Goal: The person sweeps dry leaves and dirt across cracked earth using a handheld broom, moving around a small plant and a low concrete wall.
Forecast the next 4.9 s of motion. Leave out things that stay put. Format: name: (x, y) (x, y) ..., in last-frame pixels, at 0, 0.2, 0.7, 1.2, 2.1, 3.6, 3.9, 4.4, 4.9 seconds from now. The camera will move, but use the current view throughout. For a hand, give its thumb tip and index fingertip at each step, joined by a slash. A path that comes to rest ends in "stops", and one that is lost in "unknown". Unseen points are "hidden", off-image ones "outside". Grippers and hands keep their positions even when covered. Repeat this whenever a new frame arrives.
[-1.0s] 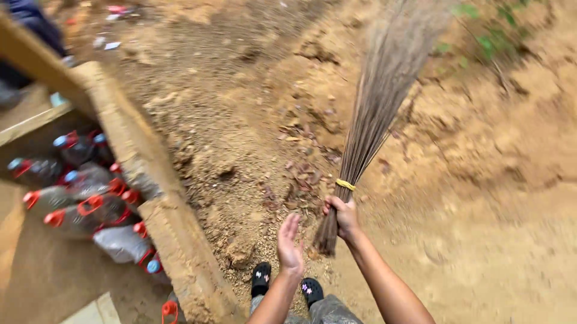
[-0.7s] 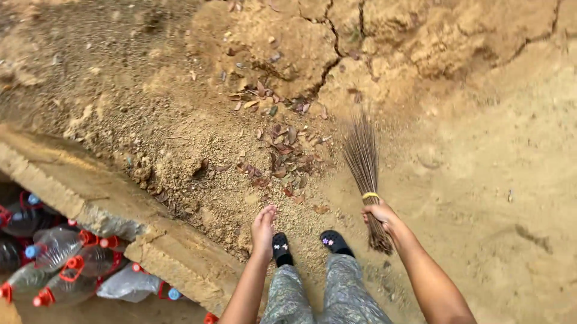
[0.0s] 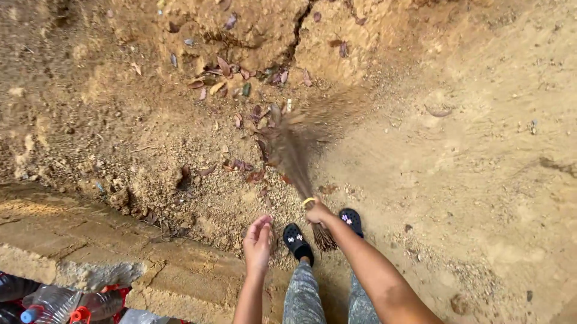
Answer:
stick broom with yellow band: (299, 180) (301, 189) (293, 204) (466, 177) (405, 132) (326, 57) outside outside outside
left hand: (266, 224)/(267, 215) (265, 222)/(266, 213) (269, 221)/(271, 212) (337, 204)/(337, 195) (364, 183)/(362, 177) (281, 76)/(279, 70) (290, 53)/(287, 48) outside outside
right hand: (308, 219)/(317, 194) (319, 243)/(326, 207) (312, 255)/(318, 220) (437, 213)/(460, 198) (423, 192)/(427, 156) (352, 94)/(351, 66) (377, 45)/(386, 15) (387, 12)/outside outside

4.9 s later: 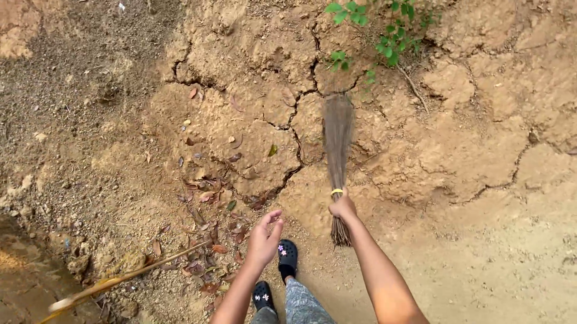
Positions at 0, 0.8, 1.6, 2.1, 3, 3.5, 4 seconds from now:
stick broom with yellow band: (337, 168) (315, 145) (283, 186) (293, 206) (248, 262) (253, 291) (211, 306)
left hand: (281, 220)/(280, 210) (255, 205)/(253, 196) (248, 223)/(245, 215) (252, 237)/(250, 224) outside outside outside
right hand: (328, 200)/(345, 186) (330, 193)/(336, 162) (307, 231)/(308, 199) (314, 253)/(314, 218) (280, 304)/(273, 270) (283, 290)/(283, 283) (246, 318)/(230, 296)

